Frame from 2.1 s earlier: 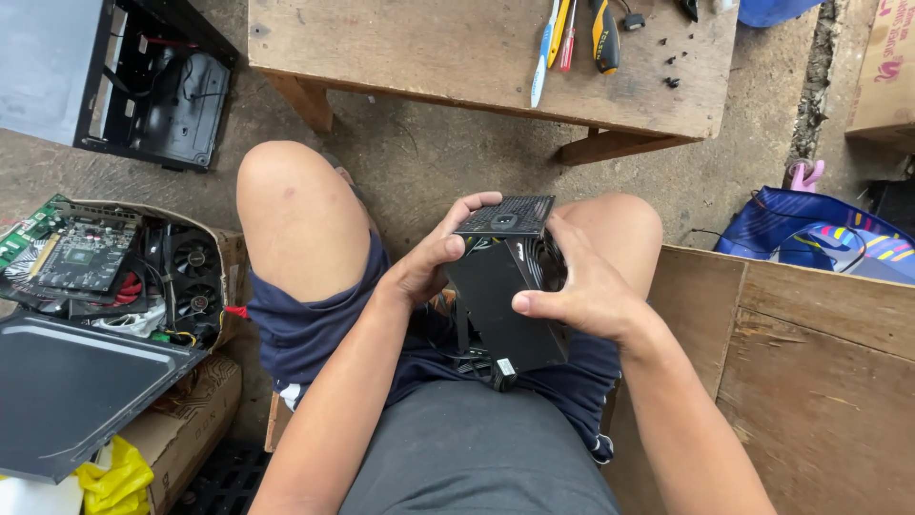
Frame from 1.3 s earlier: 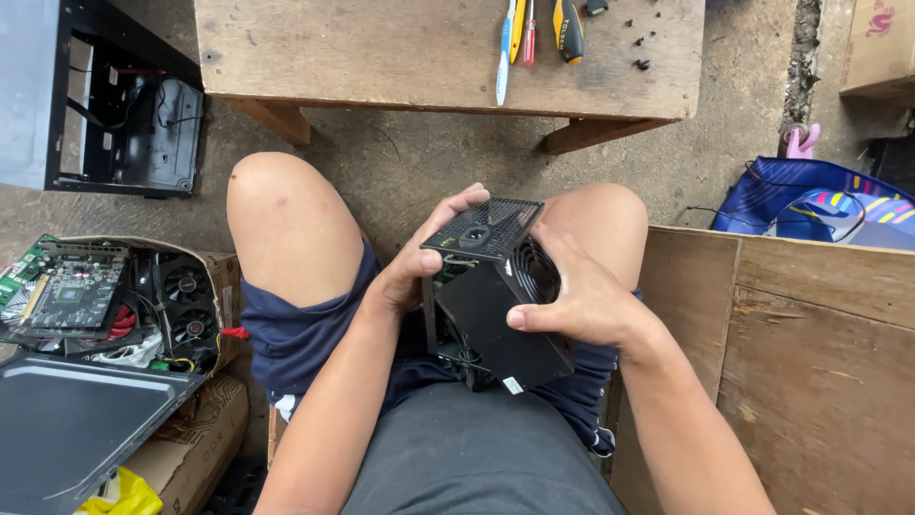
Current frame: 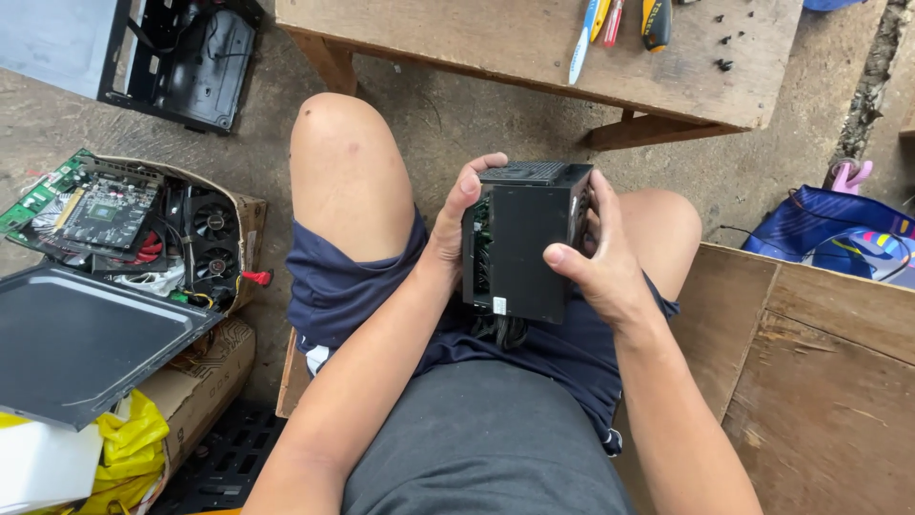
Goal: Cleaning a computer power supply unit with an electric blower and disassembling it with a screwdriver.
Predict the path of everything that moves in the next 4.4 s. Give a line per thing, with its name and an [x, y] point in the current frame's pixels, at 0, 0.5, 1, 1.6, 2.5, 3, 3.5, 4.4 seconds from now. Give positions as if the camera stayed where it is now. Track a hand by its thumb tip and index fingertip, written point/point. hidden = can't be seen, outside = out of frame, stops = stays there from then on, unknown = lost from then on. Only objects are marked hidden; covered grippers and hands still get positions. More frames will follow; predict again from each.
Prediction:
black power supply unit: [525, 240] [521, 240] [513, 240] [520, 263] [407, 251] [402, 260] [402, 267] [418, 253]
left hand: [478, 178]/[506, 156] [468, 174]/[513, 160] [453, 168]/[510, 161] [453, 178]/[509, 162] [354, 240]/[342, 168] [413, 328]/[376, 212] [410, 330]/[380, 225] [419, 318]/[357, 154]
right hand: [536, 254]/[595, 172] [520, 253]/[584, 176] [558, 240]/[588, 182] [553, 270]/[562, 210] [429, 323]/[465, 208] [423, 331]/[459, 237] [427, 333]/[470, 224] [432, 320]/[472, 198]

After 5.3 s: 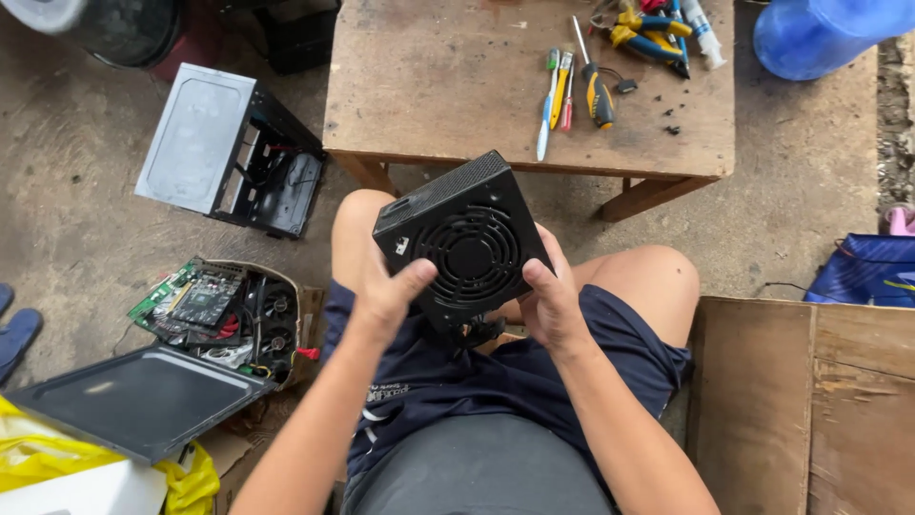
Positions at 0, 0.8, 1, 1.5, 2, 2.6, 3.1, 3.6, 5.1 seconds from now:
black power supply unit: [462, 243] [473, 253] [473, 243] [475, 165] [466, 69] [461, 74] [466, 72] stops
left hand: [453, 267]/[397, 200] [462, 295]/[430, 235] [458, 276]/[441, 244] [443, 187]/[438, 181] [436, 85]/[432, 106] [437, 89]/[425, 113] [437, 134]/[422, 117] [444, 156]/[411, 109] [501, 165]/[505, 171]
right hand: [524, 261]/[521, 221] [525, 262]/[516, 250] [522, 256]/[515, 251] [573, 266]/[599, 237] [624, 275]/[645, 263] [619, 275]/[637, 267] [577, 230]/[582, 215] [600, 189]/[596, 193] [508, 164]/[510, 163]

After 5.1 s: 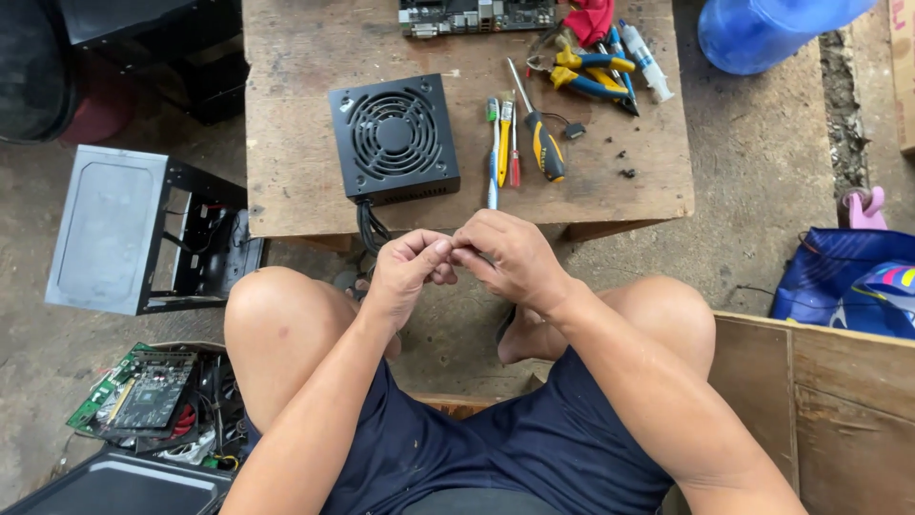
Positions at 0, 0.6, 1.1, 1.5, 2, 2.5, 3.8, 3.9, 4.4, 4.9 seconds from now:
black power supply unit: [395, 139] [395, 139] [395, 139] [395, 139] [395, 139] [395, 139] [395, 139] [395, 139] [397, 142] [409, 157]
red-handled screwdriver: [513, 149] [513, 149] [519, 136] [542, 150] [501, 229] [499, 232] [449, 74] [442, 68] [447, 67] [446, 34]
left hand: [447, 243]/[454, 246] [434, 242]/[439, 241] [427, 240]/[431, 230] [416, 213]/[423, 209] [420, 202]/[425, 198] [418, 207]/[423, 202] [331, 95]/[357, 72] [309, 93]/[328, 71] [365, 133]/[338, 100] [377, 112]/[368, 84]
right hand: [453, 251]/[455, 250] [506, 173]/[511, 162] [525, 179]/[523, 166] [573, 179]/[561, 167] [536, 234]/[522, 225] [531, 229]/[515, 225] [463, 52]/[472, 39] [466, 44]/[471, 33] [470, 50]/[472, 38] [456, 6]/outside

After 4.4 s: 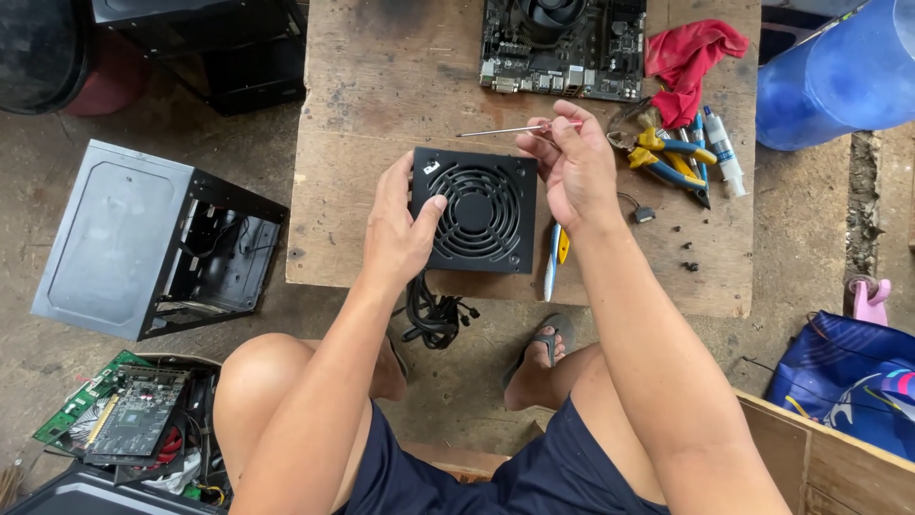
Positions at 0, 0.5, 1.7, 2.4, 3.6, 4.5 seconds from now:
black power supply unit: [473, 210] [485, 230] stops
red-handled screwdriver: [529, 129] [559, 118] [479, 151] [471, 154] [488, 145] [488, 145]
left hand: [441, 197]/[413, 153] [459, 178]/[450, 143] [456, 164]/[467, 161] [454, 158]/[471, 161] stops
right hand: [562, 120]/[564, 107] [585, 99]/[601, 61] [485, 134]/[512, 135] [463, 126]/[499, 104] [476, 128]/[538, 127] [489, 121]/[525, 113]

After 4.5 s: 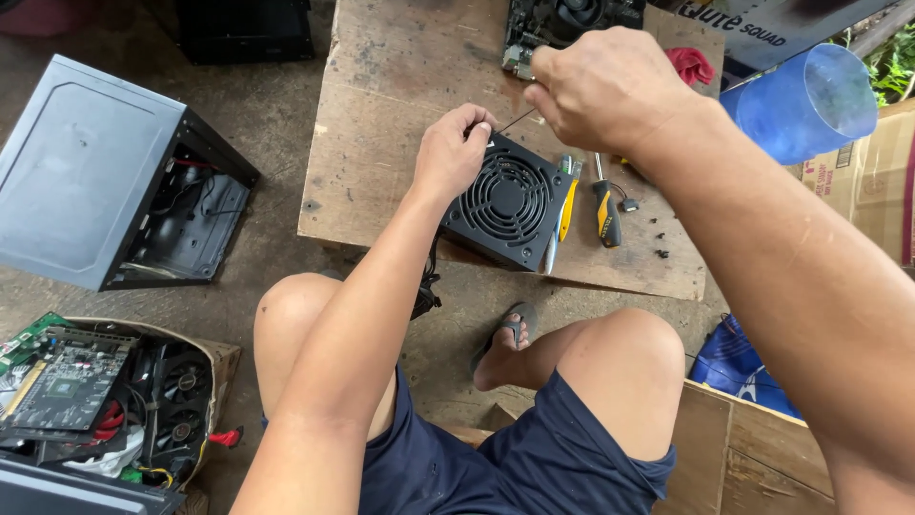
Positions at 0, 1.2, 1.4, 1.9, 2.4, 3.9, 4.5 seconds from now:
red-handled screwdriver: [523, 116] [523, 121] [517, 117] [537, 94] [723, 261] [652, 278] [602, 350]
left hand: [481, 126]/[497, 131] [483, 127]/[494, 131] [485, 128]/[494, 133] [489, 127]/[490, 134] [485, 119]/[480, 115] [569, 332]/[569, 322] [573, 337]/[573, 335]
right hand: [534, 92]/[563, 91] [520, 100]/[555, 90] [524, 96]/[539, 93] [536, 79]/[549, 81] [773, 237]/[750, 247] [631, 266]/[633, 268] [584, 336]/[579, 336]

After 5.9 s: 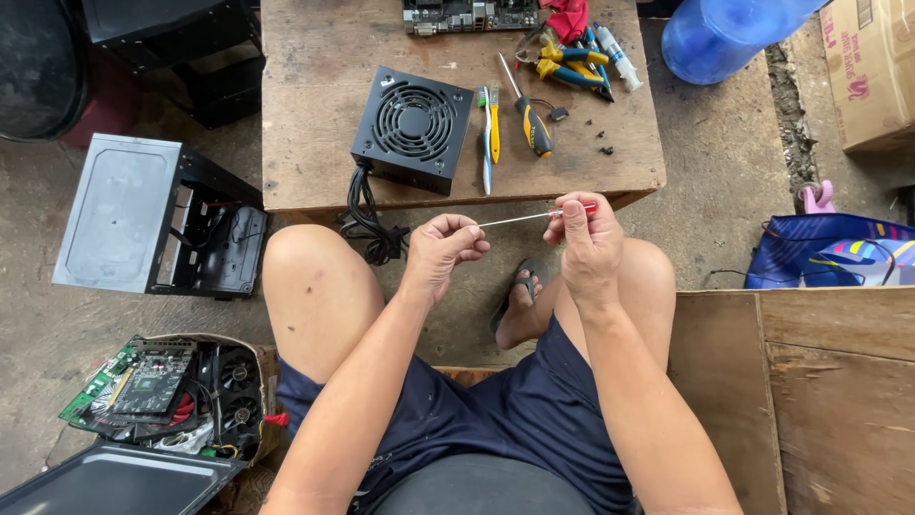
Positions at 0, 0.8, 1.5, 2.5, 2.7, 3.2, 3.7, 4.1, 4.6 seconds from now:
red-handled screwdriver: [546, 215] [544, 217] [458, 118] hidden hidden hidden hidden hidden hidden
left hand: [479, 229]/[475, 226] [481, 243]/[480, 240] [417, 185]/[438, 168] [447, 179]/[442, 172] stops
right hand: [575, 199]/[560, 202] [574, 191]/[560, 198] [454, 116]/[453, 102] [430, 147]/[451, 135] [435, 140]/[466, 139] [434, 139]/[459, 132] [431, 144]/[448, 136] [433, 145]/[461, 139] [436, 152]/[465, 136]

